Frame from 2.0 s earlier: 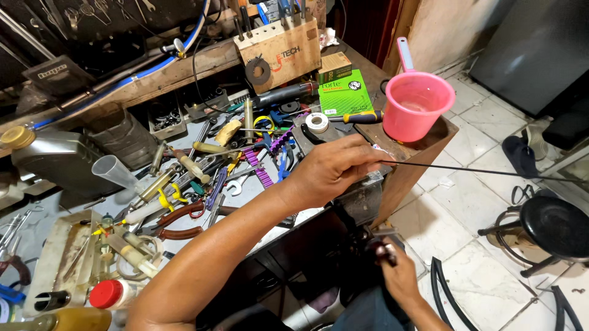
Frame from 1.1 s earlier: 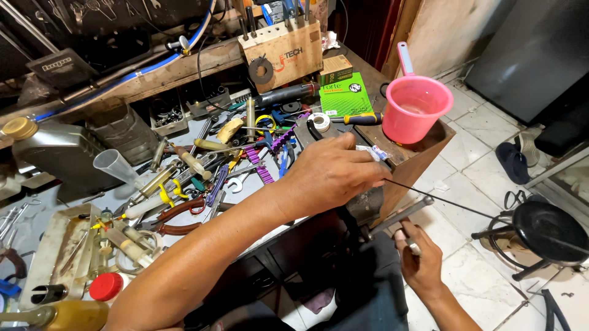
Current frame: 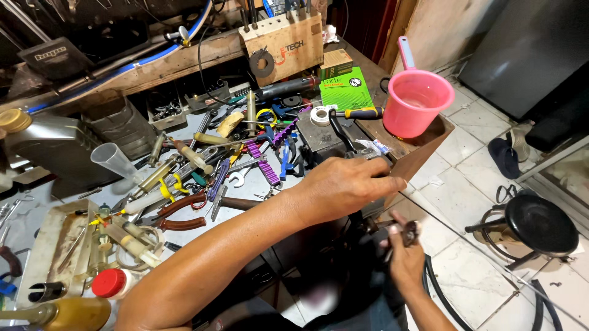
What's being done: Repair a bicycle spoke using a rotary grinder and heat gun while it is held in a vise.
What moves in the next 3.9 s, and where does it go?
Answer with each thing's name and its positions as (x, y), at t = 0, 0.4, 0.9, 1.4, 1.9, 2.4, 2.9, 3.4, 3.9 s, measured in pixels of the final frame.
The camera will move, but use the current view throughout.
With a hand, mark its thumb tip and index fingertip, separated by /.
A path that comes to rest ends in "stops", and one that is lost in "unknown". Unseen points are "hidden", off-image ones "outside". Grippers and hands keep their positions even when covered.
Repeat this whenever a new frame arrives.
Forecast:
long thin bicycle spoke: (479, 248) (468, 259) (451, 247) (451, 247) (451, 242) (453, 255) (453, 255) (490, 290) (519, 314)
silver slip-joint pliers: (410, 235) (363, 252) (371, 263) (400, 267) (394, 262) (440, 253) (497, 269) (524, 295) (512, 296)
metal vise handle: (379, 224) (353, 237) (350, 243) stops
left hand: (377, 190)/(400, 183) (379, 194)/(399, 187) (386, 195)/(406, 186) (379, 253)/(382, 237) (436, 216)/(411, 210) (419, 290)/(436, 259) (394, 208)/(386, 188) (387, 199)/(386, 181) (383, 200)/(379, 178)
right hand: (395, 227)/(394, 213) (358, 243)/(346, 239) (364, 254)/(356, 245) (395, 254)/(383, 251) (389, 247)/(379, 271) (395, 258)/(388, 230) (438, 274)/(451, 238) (462, 273)/(464, 265) (465, 269)/(464, 264)

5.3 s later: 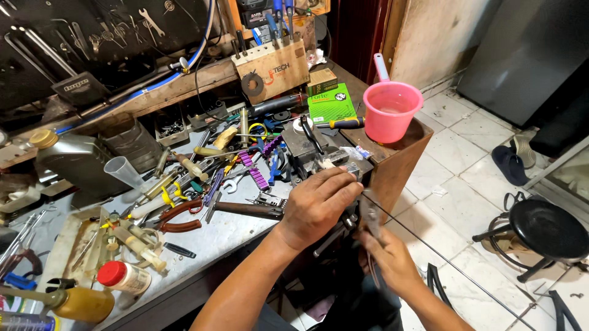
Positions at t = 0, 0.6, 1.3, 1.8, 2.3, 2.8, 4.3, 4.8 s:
long thin bicycle spoke: (440, 256) (427, 254) (423, 249) (400, 235) (397, 229) (422, 234) (420, 232) (405, 231)
silver slip-joint pliers: (373, 234) (369, 235) (367, 228) (365, 221) (377, 220) (387, 219) (369, 218) (375, 222)
left hand: (352, 188)/(361, 186) (351, 186)/(361, 185) (351, 185)/(360, 184) (368, 232)/(330, 173) (377, 219)/(354, 179) (377, 211)/(355, 178) (361, 231)/(345, 202) (381, 232)/(385, 231)
right hand: (365, 236)/(363, 243) (364, 246)/(353, 247) (361, 240)/(344, 235) (348, 269)/(340, 282) unknown

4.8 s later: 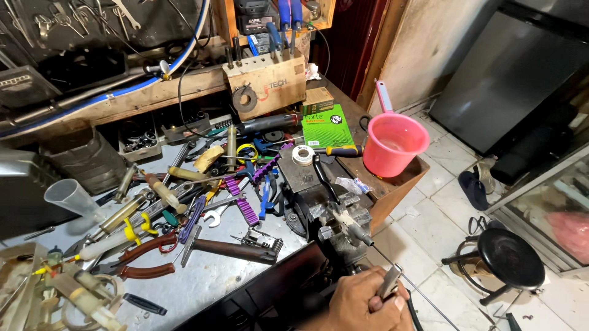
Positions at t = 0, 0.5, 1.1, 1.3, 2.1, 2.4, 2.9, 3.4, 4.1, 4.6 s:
long thin bicycle spoke: (423, 296) (419, 294) (432, 277) (437, 281) (430, 284) (431, 287) (428, 283) (388, 309) outside (305, 317)
silver slip-joint pliers: (389, 283) (379, 272) (379, 267) (380, 267) (378, 271) (379, 271) (387, 271) (383, 313) outside (304, 328)
left hand: (398, 298)/(400, 295) (389, 288)/(379, 291) (306, 180)/(321, 162) (308, 177)/(324, 166) (330, 210)/(326, 171) (330, 210)/(328, 172) (365, 244)/(371, 238) (334, 309)/(336, 305) (270, 305)/(271, 304) (227, 296)/(221, 293)

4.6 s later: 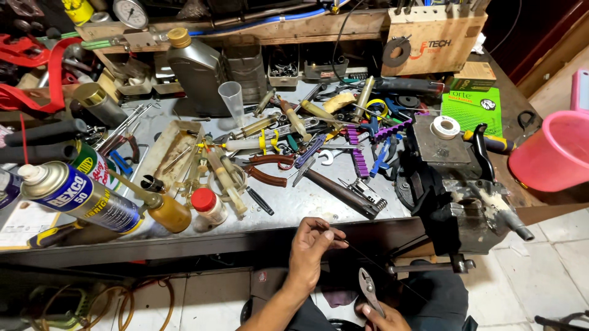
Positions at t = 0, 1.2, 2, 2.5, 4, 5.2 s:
long thin bicycle spoke: (400, 285) (404, 310) outside outside outside outside
silver slip-joint pliers: (372, 297) (375, 292) outside outside outside outside
left hand: (332, 232)/(327, 227) (345, 233)/(348, 232) (537, 276)/(535, 285) (533, 262)/(533, 275) outside outside
right hand: (364, 306)/(357, 311) (369, 297)/(365, 276) outside outside outside outside

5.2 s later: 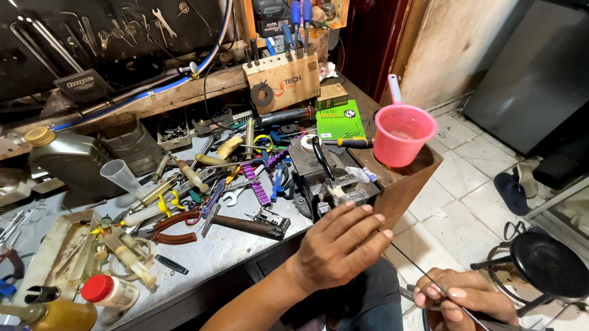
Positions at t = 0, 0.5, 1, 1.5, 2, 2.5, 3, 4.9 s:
long thin bicycle spoke: (442, 289) (426, 279) (427, 279) (427, 279) (430, 279) (427, 272) (424, 275) hidden
silver slip-joint pliers: (479, 319) (470, 323) (477, 326) (482, 324) (485, 319) (481, 316) (473, 320) (357, 307)
left hand: (375, 246)/(388, 235) (338, 227)/(335, 208) (341, 239)/(340, 221) (341, 227)/(336, 208) (337, 231)/(332, 212) (333, 246)/(333, 230) (329, 252)/(333, 242) (215, 237)/(215, 235)
right hand: (455, 311)/(457, 295) (446, 303)/(445, 297) (442, 303)/(444, 292) (440, 300)/(444, 292) (439, 295)/(452, 292) (440, 296)/(442, 283) (447, 304)/(450, 291) (359, 312)/(350, 311)

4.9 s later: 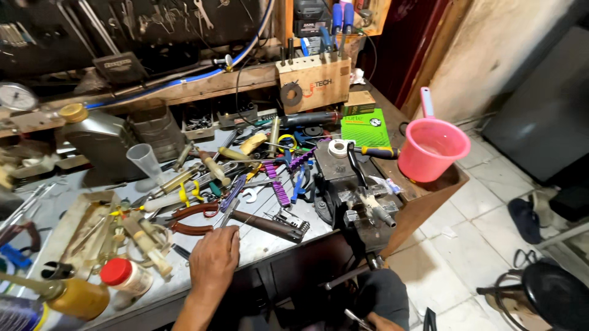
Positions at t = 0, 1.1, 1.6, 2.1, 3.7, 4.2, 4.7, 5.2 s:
silver slip-joint pliers: (361, 321) outside outside (273, 267) (264, 235) stops
black rotary grinder with red collar: (309, 120) (309, 120) (309, 120) (309, 120) (320, 121) (339, 95) (344, 189) (369, 310)
left hand: (237, 237)/(236, 234) (243, 230)/(240, 230) (242, 229)/(243, 221) (232, 231)/(234, 227) (309, 121)/(307, 117) (335, 129)/(327, 97) (329, 194)/(329, 182) (364, 296)/(352, 281)
right hand: (365, 327)/(356, 324) outside outside/(332, 330) (282, 283)/(280, 262) unknown

